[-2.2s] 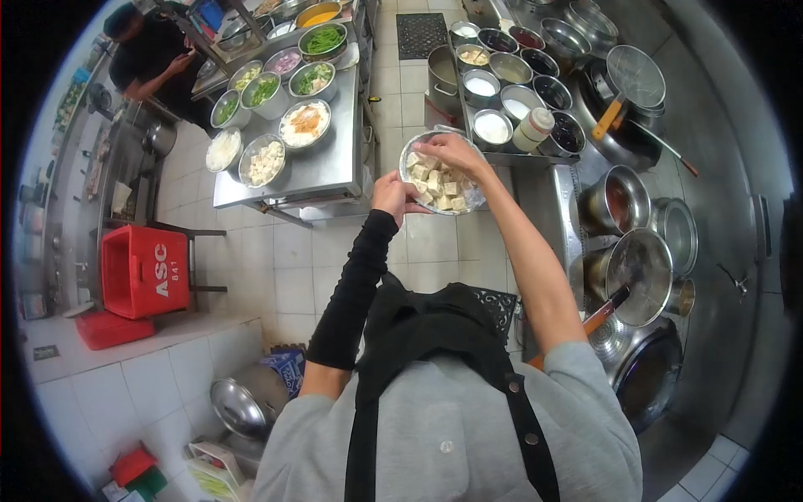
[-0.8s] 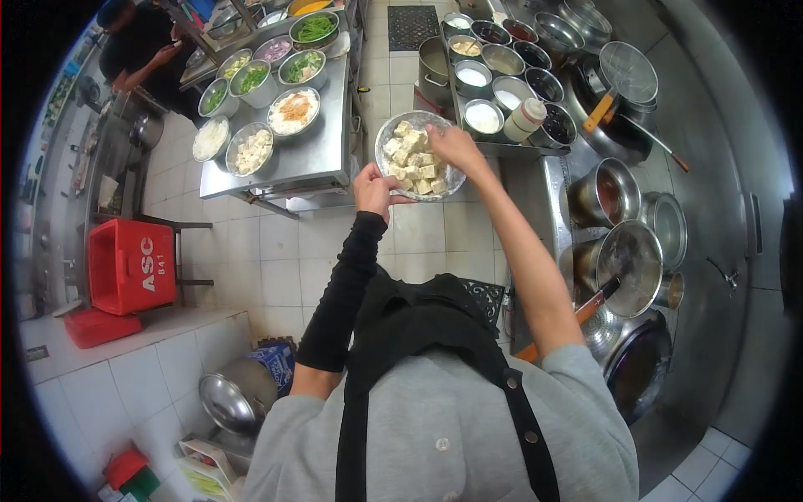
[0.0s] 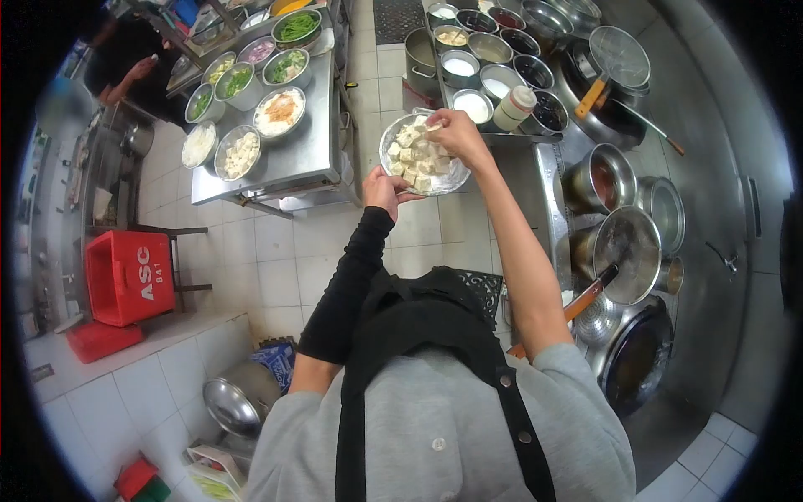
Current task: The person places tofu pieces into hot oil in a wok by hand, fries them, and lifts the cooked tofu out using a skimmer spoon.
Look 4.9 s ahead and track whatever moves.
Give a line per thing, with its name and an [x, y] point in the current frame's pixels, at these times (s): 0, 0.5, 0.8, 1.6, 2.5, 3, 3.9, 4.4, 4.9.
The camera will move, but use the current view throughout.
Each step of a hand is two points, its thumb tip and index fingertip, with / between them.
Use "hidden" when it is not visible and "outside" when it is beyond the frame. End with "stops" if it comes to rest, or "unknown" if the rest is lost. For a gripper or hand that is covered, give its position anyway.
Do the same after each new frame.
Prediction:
shallow metal bowl with white starch: [425, 154] [446, 160] [464, 191] [523, 323] [590, 414] [601, 405] [610, 417] [609, 409] [601, 402]
tofu cube: hidden hidden hidden hidden [603, 388] [622, 378] stops
tofu cube: hidden hidden hidden hidden hidden hidden hidden [636, 411] [652, 372]
left hand: [402, 182]/[400, 170] [422, 184]/[415, 178] [441, 216]/[441, 201] [483, 337]/[476, 330] [572, 418]/[580, 410] [583, 411]/[590, 402] [594, 416]/[598, 413] [593, 408]/[597, 403] [581, 406]/[585, 400]
right hand: [427, 136]/[427, 126] [459, 134]/[476, 144] [469, 170]/[478, 165] [550, 292]/[555, 291] [624, 432]/[633, 428] [639, 451]/[645, 447] [612, 411]/[617, 408] [634, 415]/[639, 412] [662, 405]/[667, 398]

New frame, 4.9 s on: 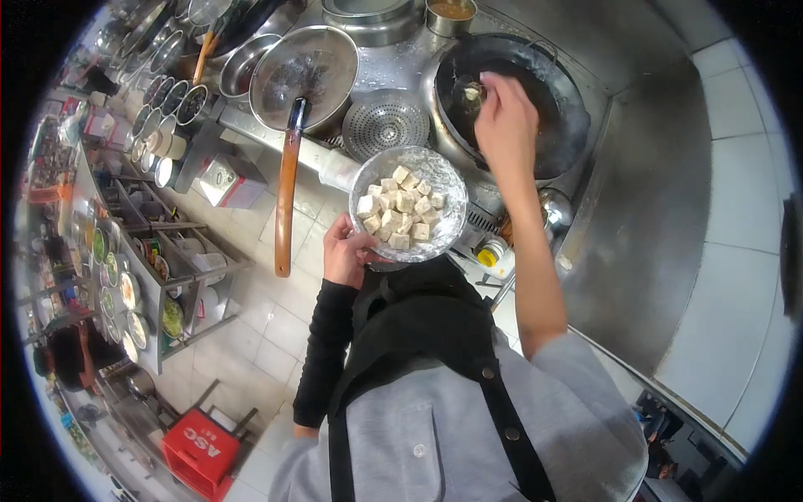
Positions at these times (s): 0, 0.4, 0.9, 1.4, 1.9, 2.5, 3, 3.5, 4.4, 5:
shallow metal bowl with white starch: [408, 203] [408, 193] [408, 187] [434, 182] [415, 191] [372, 201] [379, 205] [377, 231] [416, 220] [407, 206]
pair of tofu cubes: hidden hidden hidden hidden [485, 131] [480, 109] stops
pair of tofu cubes: hidden hidden hidden hidden hidden hidden hidden [394, 200] [439, 201] [559, 151]
left hand: [369, 240]/[362, 231] [366, 232]/[357, 221] [370, 212]/[358, 204] [392, 201]/[385, 196] [373, 216]/[365, 207] [334, 233]/[325, 223] [344, 233]/[331, 226] [343, 253]/[328, 245] [374, 240]/[365, 231] [363, 234]/[352, 227]
right hand: [493, 96]/[486, 79] [402, 219]/[412, 191] [413, 213]/[405, 183] [446, 192]/[434, 169] [486, 140]/[480, 124] [438, 189]/[423, 158] [406, 220]/[404, 194] [388, 209]/[390, 192] [436, 197]/[436, 180] [560, 152]/[561, 139]

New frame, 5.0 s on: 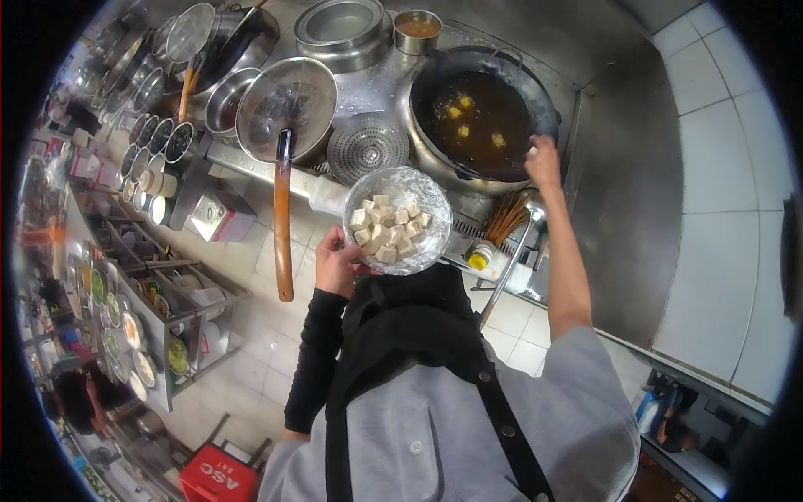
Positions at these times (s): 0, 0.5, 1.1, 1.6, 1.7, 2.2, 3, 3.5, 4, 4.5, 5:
shallow metal bowl with white starch: [398, 220] [392, 215] [399, 214] [415, 200] [421, 197] [425, 190] [425, 190] [406, 197] [384, 204] [407, 195] [429, 180]
pair of tofu cubes: [532, 151] [505, 127] [505, 127] [505, 127] [505, 127] [505, 127] hidden hidden hidden hidden hidden
pair of tofu cubes: hidden hidden hidden [436, 195] [443, 189] [496, 154] [473, 135] hidden hidden hidden hidden
small handful of tofu cubes: hidden hidden hidden hidden hidden hidden [439, 187] [458, 146] [454, 142] [454, 142] hidden
small handful of tofu cubes: hidden hidden hidden hidden hidden hidden hidden hidden hidden [389, 173] [426, 155]
left hand: [360, 249]/[350, 244] [361, 245]/[346, 239] [368, 236]/[352, 231] [385, 221]/[373, 215] [388, 216]/[378, 210] [390, 209]/[382, 204] [394, 210]/[380, 205] [373, 220]/[363, 218] [356, 238]/[344, 233] [382, 216]/[369, 216] [399, 201]/[388, 196]
right hand: [533, 152]/[533, 140] [458, 206]/[456, 189] [419, 223]/[406, 197] [440, 205]/[441, 193] [445, 195]/[444, 181] [498, 157]/[500, 146] [444, 198]/[437, 180] [463, 138]/[461, 128] [426, 195]/[426, 180] [376, 180]/[389, 165] [427, 163]/[425, 147]

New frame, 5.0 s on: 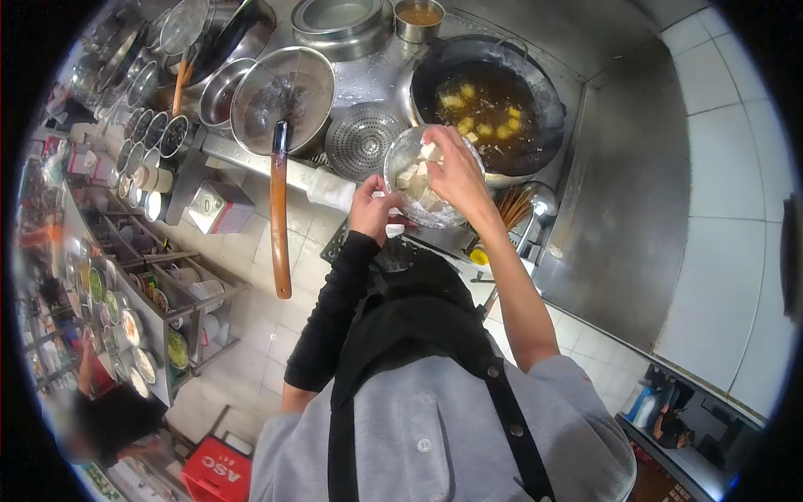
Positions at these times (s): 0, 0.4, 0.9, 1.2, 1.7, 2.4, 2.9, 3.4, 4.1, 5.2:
shallow metal bowl with white starch: [432, 176] [433, 181] [428, 183] [410, 187] [366, 210] [369, 190] [393, 177] [387, 188] [417, 177] [400, 190]
small handful of tofu cubes: [429, 152] [432, 155] [424, 153] [445, 123] [447, 72] hidden hidden hidden hidden hidden
small handful of tofu cubes: hidden hidden hidden hidden hidden [362, 168] [414, 158] [443, 124] hidden hidden
small handful of tofu cubes: hidden hidden hidden hidden hidden hidden hidden hidden [402, 151] [493, 147]
left hand: [399, 198]/[388, 193] [397, 205]/[387, 199] [393, 208]/[381, 202] [376, 213]/[367, 210] [339, 243]/[327, 240] [347, 218]/[332, 218] [365, 206]/[353, 203] [361, 217]/[348, 215] [390, 201]/[377, 199] [370, 219]/[359, 216]
right hand: [430, 159]/[427, 142] [428, 162]/[432, 144] [432, 164]/[428, 144] [443, 132]/[442, 118] [368, 130]/[360, 111] [356, 182]/[369, 158] [411, 163]/[410, 150] [460, 91]/[460, 82] [386, 155]/[403, 141] [608, 156]/[609, 153]

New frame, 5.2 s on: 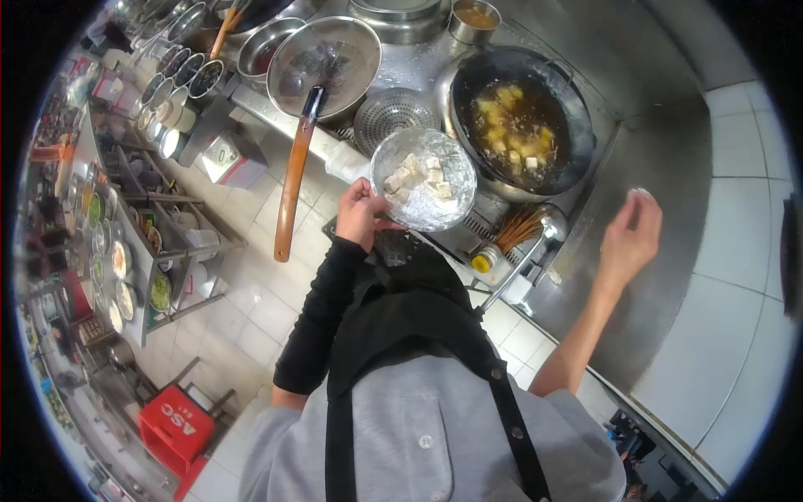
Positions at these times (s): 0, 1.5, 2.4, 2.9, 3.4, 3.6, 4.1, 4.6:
shallow metal bowl with white starch: [423, 179] [419, 180] [448, 171] [454, 168] [472, 174] [460, 177] [348, 200] [153, 262]
small handful of tofu cubes: hidden hidden [435, 171] [456, 166] [451, 175] [479, 170] [542, 123] hidden
left hand: [386, 201]/[376, 195] [382, 205]/[370, 198] [410, 185]/[402, 177] [420, 184]/[410, 174] [438, 187]/[425, 177] [426, 189]/[414, 182] [308, 235]/[303, 223] [155, 296]/[150, 294]
right hand: [631, 195]/[633, 192] [612, 185]/[609, 165] [430, 186]/[429, 158] [452, 173]/[455, 153] [446, 180]/[448, 160] [471, 174]/[476, 156] [586, 110]/[583, 98] [155, 153]/[162, 113]

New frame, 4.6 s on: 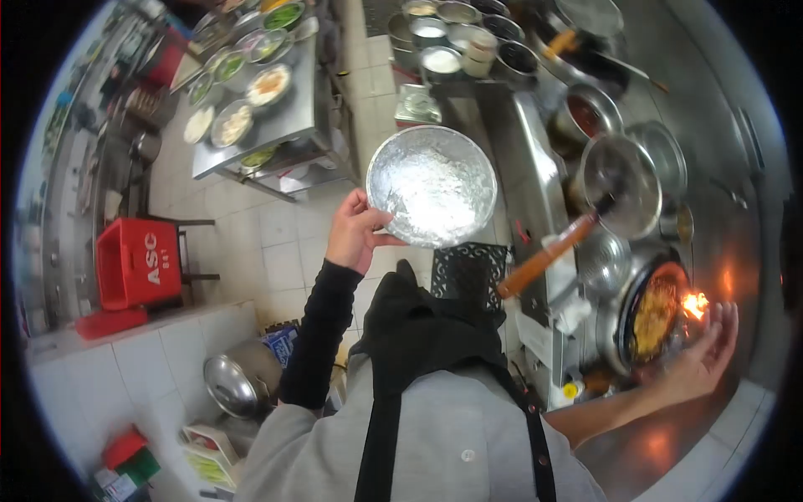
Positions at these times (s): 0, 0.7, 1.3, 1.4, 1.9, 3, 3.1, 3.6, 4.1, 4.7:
shallow metal bowl with white starch: [432, 186] [265, 137] [199, 141] [196, 131] [203, 60] hidden hidden hidden hidden hidden
left hand: [385, 215]/[376, 204] [244, 168]/[244, 162] [184, 169]/[185, 163] [179, 158]/[181, 152] [188, 77]/[190, 75] [435, 25]/[452, 22] [466, 24]/[480, 24] [562, 7]/[576, 13] [619, 24]/[629, 33] [649, 147]/[650, 148]
right hand: [721, 322]/[731, 308] [498, 30]/[499, 20] outside [310, 0]/outside [318, 36]/[322, 27] [563, 91]/[567, 83] [599, 68]/[601, 63] [657, 110]/[657, 110] [658, 150]/[656, 150] [656, 163]/[658, 158]

